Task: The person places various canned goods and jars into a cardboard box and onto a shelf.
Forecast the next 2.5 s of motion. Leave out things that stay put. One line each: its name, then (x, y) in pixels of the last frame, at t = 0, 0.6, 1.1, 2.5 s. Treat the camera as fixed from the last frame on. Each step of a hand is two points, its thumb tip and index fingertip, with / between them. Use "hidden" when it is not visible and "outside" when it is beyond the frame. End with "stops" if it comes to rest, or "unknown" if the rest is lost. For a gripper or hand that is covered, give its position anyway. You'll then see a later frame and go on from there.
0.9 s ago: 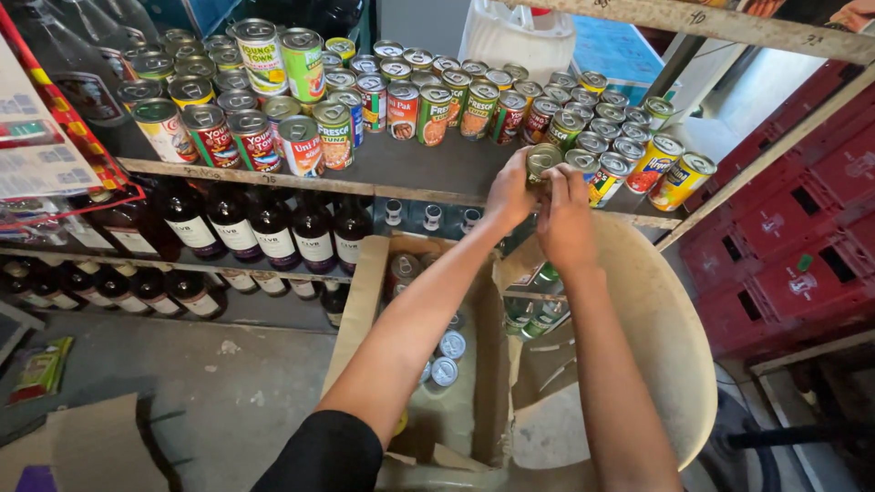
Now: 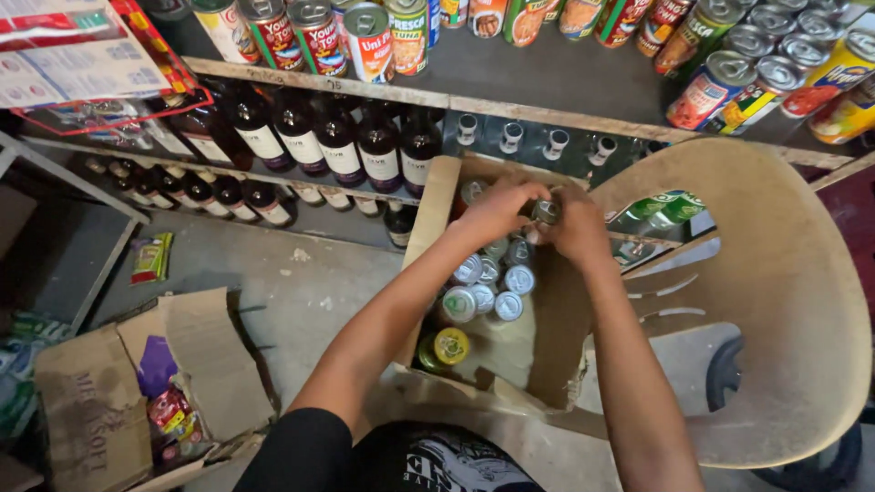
blue and red labeled can: (710, 90) (710, 90) (710, 90) (514, 205)
left hand: (528, 224)/(546, 195) (519, 222)/(533, 208) (659, 129)/(693, 76) (507, 233)/(506, 181)
right hand: (536, 227)/(549, 196) (538, 221)/(546, 183) (732, 109)/(757, 60) (495, 216)/(521, 189)

